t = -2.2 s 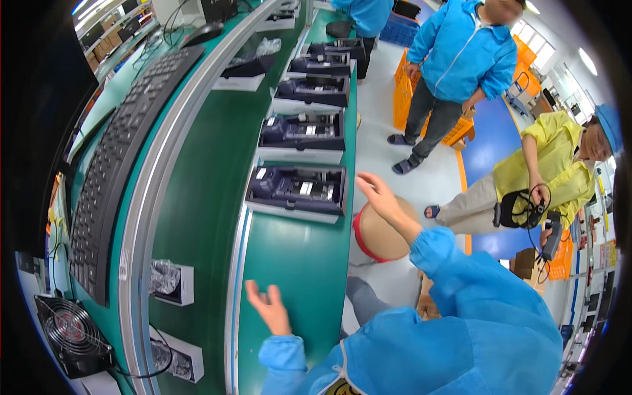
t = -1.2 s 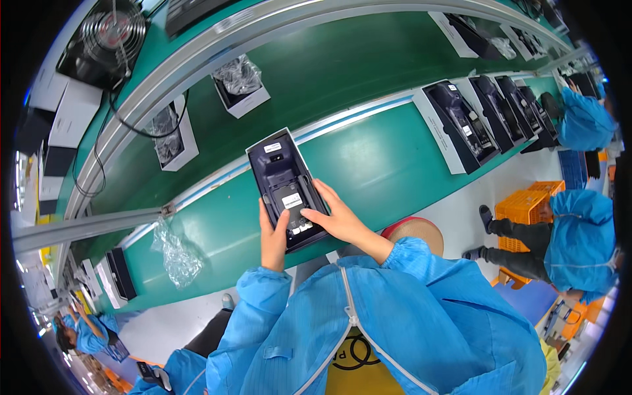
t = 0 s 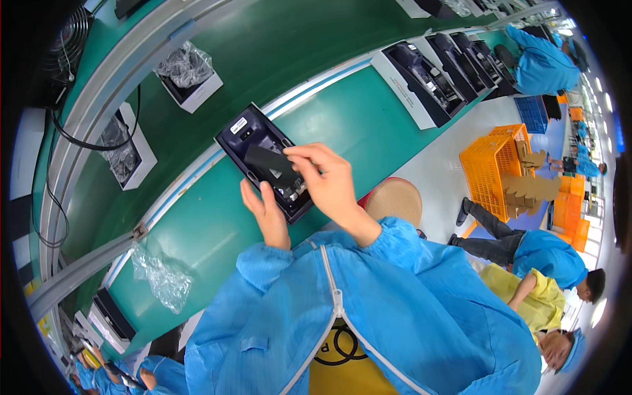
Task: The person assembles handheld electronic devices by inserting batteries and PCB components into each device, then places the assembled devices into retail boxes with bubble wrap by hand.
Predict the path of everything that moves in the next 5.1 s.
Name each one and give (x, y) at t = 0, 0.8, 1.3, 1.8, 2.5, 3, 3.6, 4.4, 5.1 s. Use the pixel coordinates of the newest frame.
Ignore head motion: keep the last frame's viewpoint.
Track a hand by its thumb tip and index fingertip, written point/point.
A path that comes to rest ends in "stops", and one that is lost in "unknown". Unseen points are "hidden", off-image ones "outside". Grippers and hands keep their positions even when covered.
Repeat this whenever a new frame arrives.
flat black battery: (271, 165) (282, 172) (275, 181) (284, 206) (323, 231) (313, 229) (332, 240) (379, 188) (371, 180)
left hand: (262, 186)/(247, 177) (243, 224)/(237, 208) (252, 252)/(246, 238) (264, 246)/(294, 211) (253, 256)/(285, 186) (325, 242)/(286, 197) (316, 248)/(317, 227) (315, 246)/(310, 235) (301, 223)/(291, 207)
right hand: (293, 163)/(289, 152) (303, 195)/(273, 170) (288, 192)/(253, 166) (320, 218)/(321, 209) (339, 218)/(321, 221) (346, 221)/(322, 215) (347, 233)/(328, 194) (398, 201)/(390, 187) (393, 186)/(386, 180)

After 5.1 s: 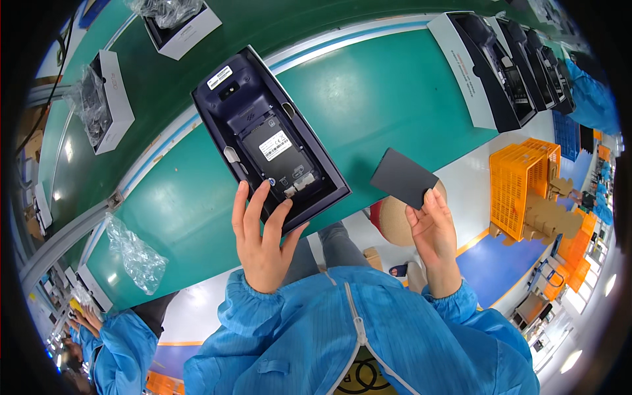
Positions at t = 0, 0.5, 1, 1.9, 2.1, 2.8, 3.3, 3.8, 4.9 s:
dark tray with handheld device: (268, 138) (239, 135) (223, 123) (224, 126) (228, 128) (246, 120) (243, 113) (246, 115) (241, 121)
white retail box: (265, 69) (307, 131) (290, 164) (285, 159) (286, 160) hidden hidden hidden (251, 109)
flat black battery: (404, 179) (410, 200) (381, 258) (366, 264) (365, 266) (246, 241) (224, 131) (229, 129) (244, 136)
left hand: (298, 223)/(286, 202) (259, 205)/(202, 160) (252, 179)/(193, 150) (248, 179)/(190, 145) (250, 179)/(192, 147) (214, 180)/(200, 147) (240, 141)/(223, 122) (248, 144)/(225, 123) (254, 151)/(225, 117)
right hand: (431, 194)/(424, 183) (404, 212)/(400, 201) (368, 268)/(374, 258) (349, 274)/(354, 265) (348, 273)/(353, 265) (325, 223)/(317, 204) (285, 167)/(275, 154) (291, 167)/(275, 152) (292, 151)/(310, 108)

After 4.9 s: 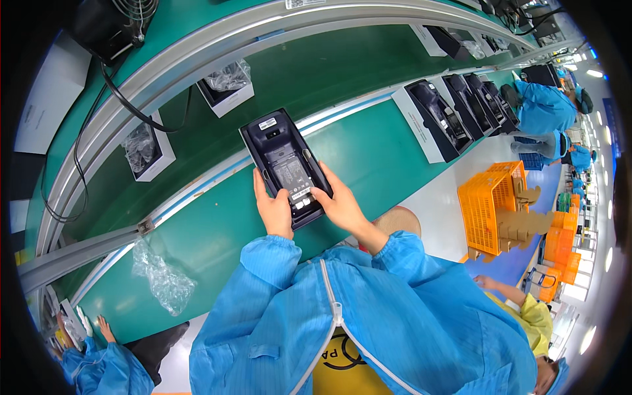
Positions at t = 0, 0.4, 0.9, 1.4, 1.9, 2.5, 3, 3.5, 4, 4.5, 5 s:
dark tray with handheld device: (285, 168) (247, 203) (228, 213) (213, 213) (213, 213) (230, 209) (237, 207) (236, 206) (238, 210) (279, 169) (282, 164)
white retail box: (247, 141) (247, 141) (247, 141) (247, 141) (247, 141) (247, 141) (247, 141) (247, 141) (247, 141) (247, 141) (275, 141)
flat black battery: (292, 176) (252, 212) (234, 221) (231, 222) (231, 222) (231, 222) hidden hidden hidden hidden hidden
dark battery cover with logo: hidden (279, 141) (269, 141) (281, 155) (251, 222) (245, 244) (231, 231) (234, 226) (241, 222) (287, 188) (290, 176)
small bubble wrap bag: hidden (292, 176) (292, 176) (292, 176) (292, 176) (292, 176) (292, 176) (292, 176) (288, 172) (369, 182) (369, 182)
left hand: (284, 191)/(260, 167) (245, 236)/(219, 210) (239, 236)/(214, 219) (225, 264)/(195, 255) (252, 240)/(212, 188) (231, 251)/(236, 235) (234, 236)/(215, 219) (240, 238)/(222, 220) (232, 225)/(213, 210) (264, 192)/(242, 165) (267, 183)/(246, 164)
right hand: (313, 190)/(321, 163) (320, 204)/(320, 176) (278, 159)/(270, 125) (290, 156)/(284, 131) (291, 208)/(284, 200) (277, 261)/(260, 251) (264, 247)/(246, 238) (256, 247)/(251, 233) (299, 189)/(289, 171) (371, 178)/(369, 164) (366, 172)/(369, 153)

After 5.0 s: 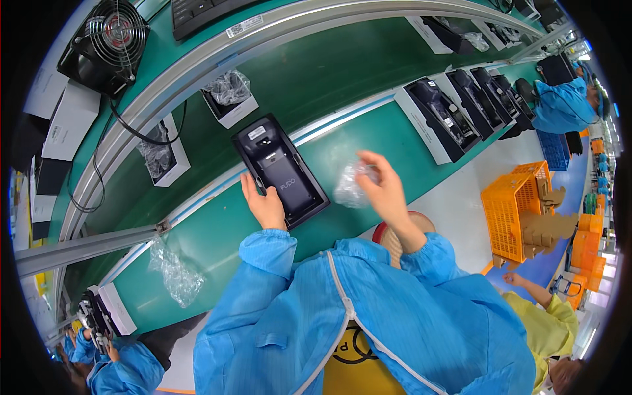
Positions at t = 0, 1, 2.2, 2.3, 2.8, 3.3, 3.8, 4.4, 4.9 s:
dark tray with handheld device: (280, 172) (299, 135) (278, 63) stops
white retail box: (306, 159) (324, 147) (283, 82) stops
small bubble wrap bag: (354, 185) (306, 148) (296, 72) stops
dark tray with handheld device: (442, 117) (442, 117) (398, 133) (366, 144) (276, 182) (282, 181) stops
white retail box: (421, 127) (421, 127) (373, 94) (369, 138) (274, 140) (288, 151) (308, 168) stops
flat black battery: hidden hidden (402, 148) (374, 160) (299, 179) (303, 175) (343, 217) (353, 231) (343, 224)
left hand: (268, 189)/(249, 172) (293, 157)/(279, 140) (379, 146)/(366, 133) (348, 159)/(334, 146) (273, 198)/(262, 189) (252, 216)/(240, 204) (308, 222)/(344, 202) (325, 228)/(364, 214) (325, 224)/(358, 214)
right hand: (356, 176)/(358, 157) (364, 219)/(377, 199) (427, 162)/(405, 156) (397, 176)/(377, 169) (304, 182)/(312, 165) (304, 179)/(308, 173) (362, 208)/(355, 193) (369, 222)/(355, 200) (374, 243)/(364, 230)

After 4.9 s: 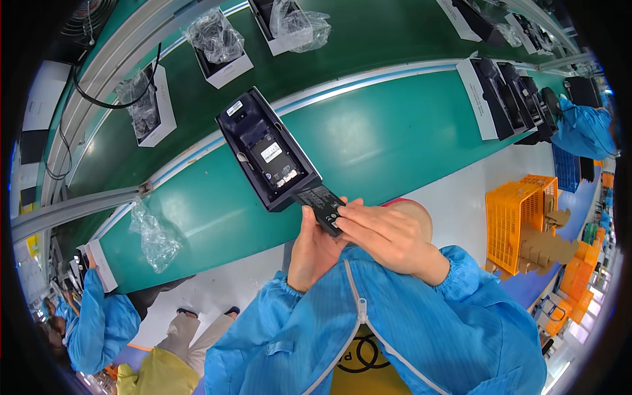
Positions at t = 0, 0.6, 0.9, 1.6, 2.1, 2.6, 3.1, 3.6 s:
dark tray with handheld device: (267, 148) (267, 148) (267, 148) (270, 151) (251, 158) (244, 157) (235, 152) (231, 153)
white retail box: (292, 136) hidden hidden hidden (288, 169) (281, 173) (275, 168) (274, 169)
flat black battery: (324, 207) (386, 185) (380, 198) (378, 176) (382, 155) (378, 163) (379, 163) (382, 176)
left hand: (304, 204)/(344, 198) (286, 236)/(267, 212) (287, 217)/(268, 191) (290, 208)/(281, 197) (254, 198)/(251, 191) (248, 195)/(251, 186) (244, 194)/(242, 177) (240, 195)/(238, 177)
right hand: (356, 235)/(345, 219) (403, 199)/(397, 193) (385, 217)/(380, 207) (388, 191)/(385, 178) (394, 175)/(390, 160) (400, 177)/(396, 166) (397, 174)/(391, 163) (400, 185)/(394, 174)

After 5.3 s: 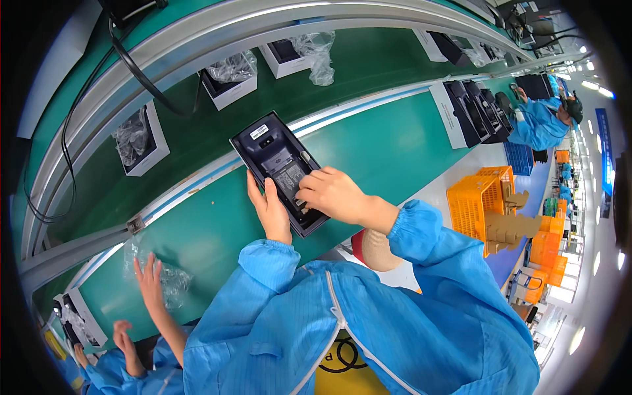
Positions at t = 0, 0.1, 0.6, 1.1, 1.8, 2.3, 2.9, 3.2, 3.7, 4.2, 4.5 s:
dark tray with handheld device: (281, 172) (280, 173) (279, 174) (289, 178) (328, 178) (374, 172) (382, 160) stops
flat black battery: (289, 183) (288, 183) (291, 185) hidden hidden hidden hidden (383, 171) stops
dark battery cover with logo: hidden hidden hidden hidden hidden (302, 141) (302, 141) (302, 141) (296, 150) (375, 123) (406, 193)
crumpled clear plastic bag: (163, 276) (163, 276) (163, 276) (163, 276) (323, 174) (380, 170) (398, 151) (266, 242) (327, 225) (305, 235) (347, 254)
left hand: (266, 179)/(251, 170) (268, 180)/(250, 170) (279, 190)/(252, 172) (262, 121)/(262, 118) (320, 206)/(293, 176) (364, 196)/(347, 163) (380, 194)/(345, 159) (262, 214)/(272, 217) (315, 197)/(290, 181) (307, 212)/(291, 194) (367, 222)/(363, 203)
right hand: (311, 206)/(303, 197) (310, 206)/(303, 196) (319, 215)/(306, 196) (312, 192)/(318, 161) (349, 200)/(353, 168) (397, 186)/(407, 164) (416, 166)/(416, 148) (328, 162)/(324, 146) (298, 160)/(290, 124) (394, 129)/(399, 98) (421, 204)/(420, 193)

